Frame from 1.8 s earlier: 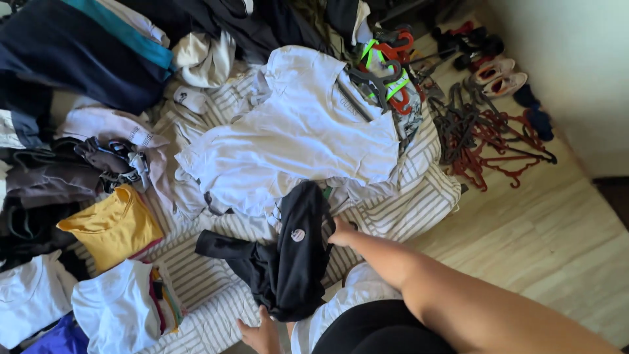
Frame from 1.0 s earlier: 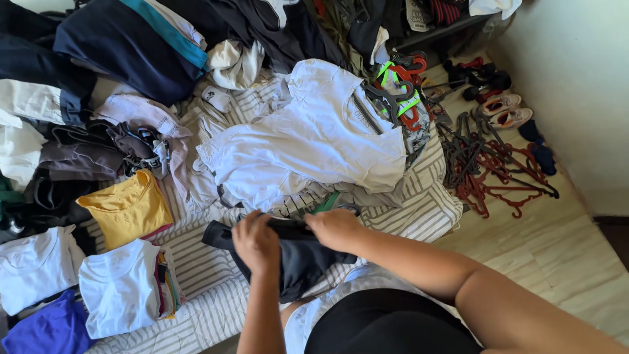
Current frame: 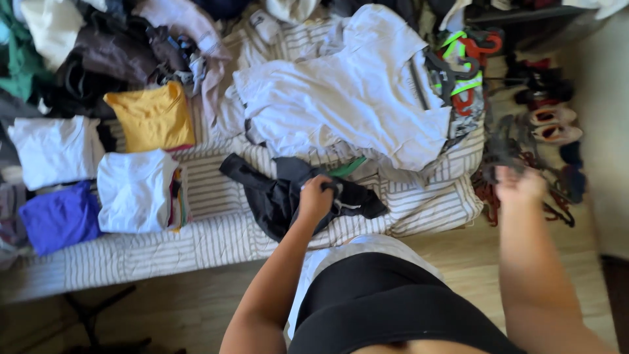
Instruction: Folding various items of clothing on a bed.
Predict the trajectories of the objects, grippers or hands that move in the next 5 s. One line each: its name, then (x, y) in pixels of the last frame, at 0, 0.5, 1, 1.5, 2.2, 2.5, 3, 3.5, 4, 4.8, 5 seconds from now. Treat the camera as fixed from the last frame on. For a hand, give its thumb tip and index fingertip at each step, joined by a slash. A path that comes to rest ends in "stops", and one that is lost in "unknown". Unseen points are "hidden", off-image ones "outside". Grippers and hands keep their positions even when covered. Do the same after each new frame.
black T-shirt with round logo: (293, 197) (298, 194) (299, 190) (292, 182) (305, 77) (307, 126) (312, 135) (310, 132) (320, 149) (323, 134) (321, 130)
left hand: (329, 188)/(329, 179) (329, 197)/(331, 187) (249, 192)/(258, 166) (208, 174)/(209, 163) (133, 121)/(129, 126) (207, 192)/(209, 189) (222, 211)/(220, 207) (230, 203)/(227, 195) (227, 221)/(227, 218) (237, 175)/(237, 179) (221, 165)/(223, 170)
right hand: (530, 161)/(512, 155) (350, 172)/(357, 163) (335, 193)/(335, 155) (381, 155)/(380, 144) (481, 95)/(486, 78) (390, 182)/(392, 170) (375, 183)/(383, 179) (375, 190)/(377, 189) (412, 203)/(419, 201) (408, 151)/(418, 150) (419, 141)/(424, 143)

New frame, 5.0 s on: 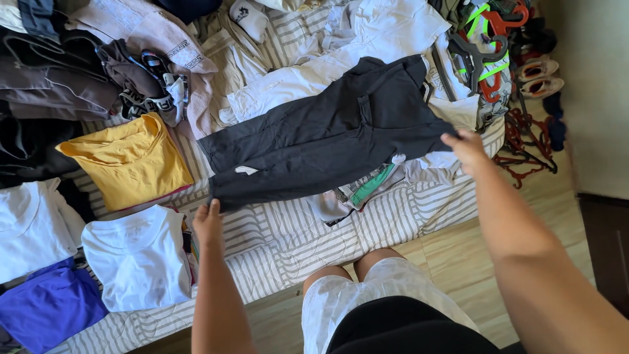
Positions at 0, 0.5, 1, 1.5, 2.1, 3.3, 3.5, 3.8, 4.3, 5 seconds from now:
black T-shirt with round logo: (329, 138) (314, 65) (322, 145) (325, 168) (326, 168) (328, 193) (332, 190) (333, 190) (361, 181) (373, 174)
left hand: (214, 200)/(218, 204) (67, 136)/(76, 137) (211, 221)/(208, 225) (231, 248)/(223, 246) (231, 171)/(219, 147) (229, 224)/(218, 223) (235, 221)/(212, 226) (244, 226)/(233, 223) (299, 221)/(293, 211) (329, 227)/(319, 205)
right hand: (443, 137)/(446, 136) (540, 6)/(548, 8) (446, 152)/(459, 138) (443, 185)/(449, 170) (378, 82)/(390, 66) (411, 167)/(420, 158) (381, 174)/(385, 169) (312, 223)/(311, 212) (331, 200)/(330, 196) (315, 226)/(329, 188)

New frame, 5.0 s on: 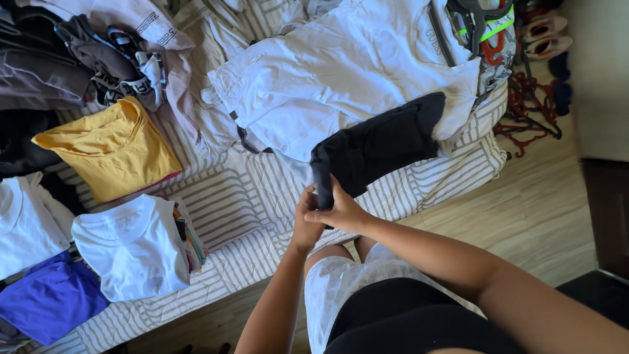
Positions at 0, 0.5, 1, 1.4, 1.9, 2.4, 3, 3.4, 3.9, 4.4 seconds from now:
black T-shirt with round logo: (371, 149) (354, 167) (371, 156) (389, 179) (295, 220) (123, 258) (108, 248) stops
white T-shirt: (344, 79) (344, 79) (344, 79) (344, 79) (344, 79) (344, 79) (344, 79) (344, 79) (352, 69) (355, 74)
left hand: (328, 207)/(317, 185) (311, 168)/(327, 167) (357, 170)/(340, 156) (376, 210)/(388, 187) (279, 253)/(271, 231) (121, 306)/(79, 290) (108, 292)/(97, 295) (123, 291)/(77, 311) (185, 268)/(142, 267) (279, 238)/(274, 227)
right hand: (313, 207)/(326, 166) (345, 192)/(336, 177) (401, 153)/(398, 143) (408, 150)/(389, 161) (324, 224)/(307, 191) (157, 274)/(140, 229) (139, 261)/(136, 226) (152, 256)/(161, 226) (324, 175)/(318, 163) (331, 161)/(322, 160)

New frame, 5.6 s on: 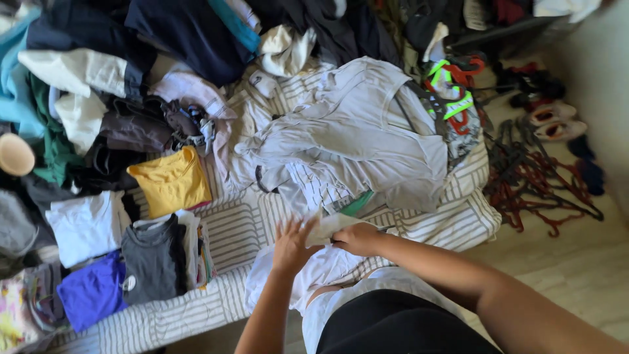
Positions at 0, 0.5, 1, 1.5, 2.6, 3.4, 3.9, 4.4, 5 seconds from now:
white T-shirt: (300, 270) (320, 249) (330, 235) (341, 236) (380, 158) (328, 188) (315, 207) (322, 202) (332, 202)
dark gray plastic hanger: (339, 240) (375, 212) (433, 191) hidden hidden hidden hidden hidden hidden
left hand: (318, 247)/(310, 219) (323, 232)/(314, 234) (347, 245)/(340, 238) (386, 208)/(372, 203) (358, 218)/(338, 180) (299, 214)/(292, 196) (320, 208)/(291, 187) (271, 191)/(277, 184) (300, 202)/(306, 199)
right hand: (339, 242)/(337, 239) (390, 213)/(393, 216) (470, 190)/(464, 190) (414, 194)/(413, 170) (395, 148)/(412, 146) (383, 166)/(383, 162) (315, 192)/(309, 185) (315, 203)/(310, 195) (313, 181)/(307, 178)

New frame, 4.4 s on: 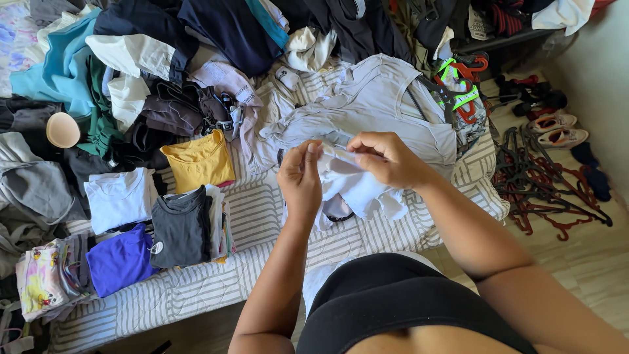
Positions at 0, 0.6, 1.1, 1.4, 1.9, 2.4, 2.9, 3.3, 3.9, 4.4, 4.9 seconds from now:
white T-shirt: (349, 185) (356, 187) (346, 183) (339, 175) (414, 141) (436, 145) (467, 130) (412, 132) (375, 80) (340, 169) (339, 170)
left hand: (316, 148)/(321, 143) (336, 169)/(340, 170) (336, 153)/(338, 153) (337, 150)/(321, 136) (326, 178)/(326, 169) (294, 174)/(295, 170) (294, 166)/(294, 164) (233, 148)/(236, 142) (212, 141)/(197, 133) (290, 260)/(281, 251) (291, 239)/(274, 241)
right hand: (354, 162)/(350, 156) (355, 140)/(349, 138) (339, 156)/(333, 146) (346, 150)/(343, 140) (450, 93)/(456, 96) (517, 78)/(515, 94) (584, 36)/(591, 16) (566, 26)/(570, 20) (537, 49)/(537, 44) (423, 223)/(420, 216) (412, 205)/(431, 201)

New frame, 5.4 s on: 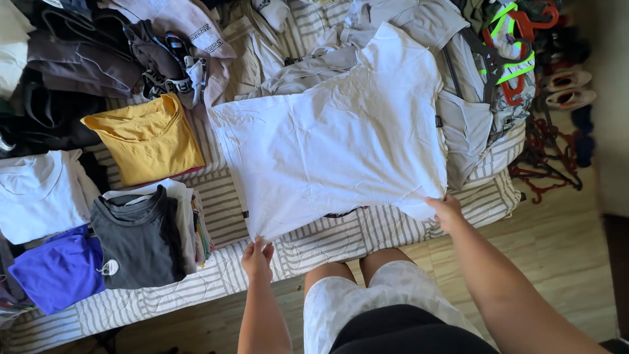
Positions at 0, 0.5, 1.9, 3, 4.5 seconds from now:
white T-shirt: (336, 143) (332, 145) (349, 133) stops
left hand: (262, 236)/(262, 238) (229, 226)/(229, 219) (322, 221)/(312, 211) (354, 265)/(320, 233) (367, 275)/(332, 246)
right hand: (425, 197)/(429, 193) (448, 153)/(453, 146) (380, 205)/(383, 178) (390, 247)/(395, 206) (405, 255)/(409, 215)

